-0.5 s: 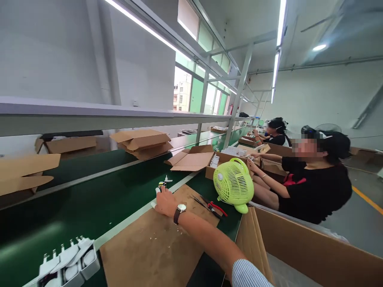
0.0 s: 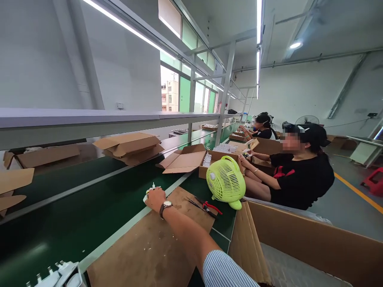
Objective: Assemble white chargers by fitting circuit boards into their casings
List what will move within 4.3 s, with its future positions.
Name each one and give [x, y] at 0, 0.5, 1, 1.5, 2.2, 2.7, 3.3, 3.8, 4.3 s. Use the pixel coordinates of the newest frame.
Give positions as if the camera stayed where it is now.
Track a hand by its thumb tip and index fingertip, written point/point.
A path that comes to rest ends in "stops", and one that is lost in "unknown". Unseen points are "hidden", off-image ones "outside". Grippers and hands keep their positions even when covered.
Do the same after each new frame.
circuit board with white plug cap: [151, 191] [125, 273] outside outside outside outside outside outside outside
right hand: [144, 194]/[148, 195] [131, 283]/[114, 268] outside outside outside outside outside outside outside

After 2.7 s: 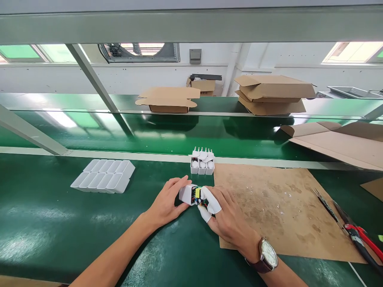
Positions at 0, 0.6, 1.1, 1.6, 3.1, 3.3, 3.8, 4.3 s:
white charger casing: [187, 195] [187, 194] [188, 194] [188, 194] [196, 197] [192, 196] [183, 196] [189, 197]
circuit board with white plug cap: [198, 195] [198, 195] [199, 194] [198, 195] [197, 197] [191, 194] [182, 192] [189, 193]
left hand: [185, 199]/[189, 179] [188, 199]/[189, 177] [188, 199]/[189, 176] [189, 200]/[190, 178] [192, 207]/[197, 185] [185, 202]/[190, 178] [183, 196]/[181, 172] [189, 207]/[180, 170]
right hand: [208, 204]/[202, 187] [207, 203]/[204, 184] [207, 203]/[202, 186] [211, 203]/[202, 188] [208, 202]/[201, 189] [201, 203]/[193, 190] [193, 201]/[185, 190] [201, 202]/[189, 193]

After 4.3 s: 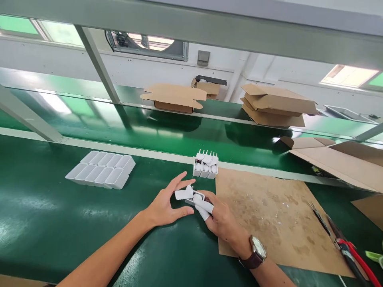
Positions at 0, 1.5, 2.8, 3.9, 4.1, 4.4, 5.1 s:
white charger casing: [193, 199] [197, 203] [183, 163] [190, 166] stops
white charger casing: [117, 178] [117, 178] [117, 178] [120, 176] [164, 186] [181, 190] [181, 195]
circuit board with white plug cap: [193, 195] hidden [184, 161] [191, 162] stops
circuit board with white plug cap: hidden [313, 177] [313, 177] [313, 177] [313, 177] [313, 177] [253, 160]
left hand: [192, 210]/[185, 171] [198, 213]/[195, 187] [189, 169]/[181, 153] [123, 180]/[121, 181] [165, 188]/[158, 192] [187, 195]/[180, 195] [185, 201]/[185, 192]
right hand: [204, 206]/[194, 196] [202, 197]/[193, 197] [189, 216]/[190, 207] [194, 212]/[188, 209] [192, 216]/[188, 212] [222, 192]/[217, 186] [245, 161]/[247, 157]

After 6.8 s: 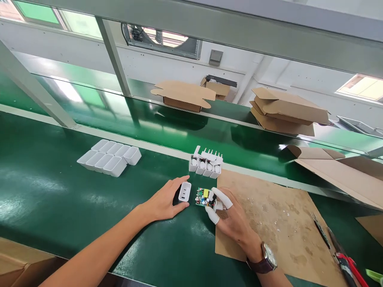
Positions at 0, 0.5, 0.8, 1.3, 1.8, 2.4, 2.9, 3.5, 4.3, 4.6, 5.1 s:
white charger casing: [185, 191] [189, 196] [190, 198] [192, 197] [192, 197] [197, 200] [191, 193] [194, 195] stops
circuit board with white plug cap: [204, 197] [201, 199] [200, 199] [201, 198] [201, 198] [199, 200] [193, 189] [194, 191] [194, 194] stops
left hand: [184, 202]/[188, 177] [187, 201]/[194, 179] [187, 201]/[195, 180] [188, 201]/[196, 181] [188, 201]/[196, 180] [192, 208]/[199, 186] [185, 193]/[188, 173] [189, 202]/[185, 172] [190, 199]/[190, 177] stops
right hand: [212, 205]/[212, 189] [210, 208]/[208, 192] [211, 210]/[208, 191] [211, 209]/[209, 190] [210, 209]/[210, 190] [208, 211]/[207, 193] [200, 198]/[195, 188] [202, 201]/[195, 191] [202, 204]/[195, 193] [200, 203]/[192, 193] [201, 203]/[196, 192]

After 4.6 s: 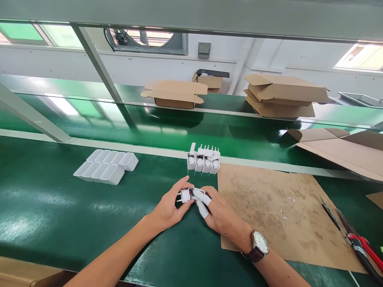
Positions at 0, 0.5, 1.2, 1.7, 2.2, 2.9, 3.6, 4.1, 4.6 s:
white charger casing: [191, 163] [191, 163] [191, 163] [191, 163] [191, 163] [191, 163] [193, 140] [154, 134] [154, 134]
white charger casing: [193, 195] [193, 196] [195, 193] [195, 195] [186, 186] [183, 159] [187, 140] [149, 134] [149, 134]
white charger casing: [129, 161] [129, 161] [129, 161] [129, 161] [129, 161] [129, 161] [129, 161] [129, 161] [159, 163]
circuit board with white plug cap: [191, 159] [191, 159] [191, 159] [191, 159] [191, 159] [191, 158] [193, 135] [154, 130] [154, 130]
circuit board with white plug cap: [191, 194] [191, 194] hidden hidden [194, 178] [183, 156] [188, 135] [149, 129] [149, 129]
row of white chargers: [208, 161] [208, 161] [208, 161] [208, 161] [208, 161] [207, 162] [204, 137] [164, 132] [164, 132]
left hand: [190, 200]/[188, 178] [190, 200]/[188, 177] [196, 210]/[189, 187] [195, 211]/[192, 189] [189, 199]/[187, 181] [185, 168]/[178, 152] [187, 141]/[182, 129] [161, 157]/[161, 146] [158, 165]/[156, 168]
right hand: [201, 202]/[191, 193] [201, 202]/[195, 192] [203, 200]/[190, 203] [200, 197]/[189, 202] [204, 201]/[195, 190] [214, 173]/[210, 158] [210, 149]/[209, 134] [211, 161]/[207, 153] unknown

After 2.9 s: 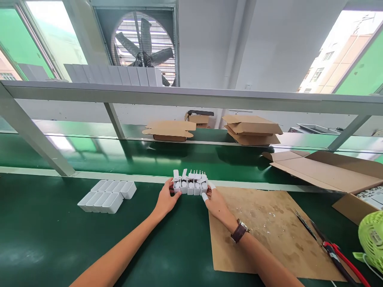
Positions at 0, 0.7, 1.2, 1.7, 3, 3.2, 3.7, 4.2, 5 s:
white charger casing: [184, 187] [186, 167] [151, 164] stops
white charger casing: [177, 187] [181, 167] [146, 163] stops
white charger casing: [128, 190] [128, 190] [128, 190] [155, 188] [181, 201] [182, 201] [176, 194] [175, 194] [181, 203]
circuit board with white plug cap: [184, 183] [186, 163] [152, 160] stops
circuit board with white plug cap: [177, 183] [181, 163] [146, 160] stops
circuit board with white plug cap: hidden [218, 166] [218, 166] [218, 166] [218, 166] [218, 166] [218, 166] [218, 166] [227, 171]
row of white chargers: [197, 185] [195, 164] [160, 161] stops
left hand: [179, 191]/[173, 177] [181, 168]/[176, 158] [158, 182]/[158, 173] [155, 189]/[153, 192] [184, 208]/[180, 188] [181, 203]/[179, 188] [174, 188]/[176, 185] [175, 196]/[175, 186] [184, 214]/[182, 189]
right hand: [203, 193]/[199, 181] [200, 173]/[198, 161] [201, 184]/[197, 177] unknown

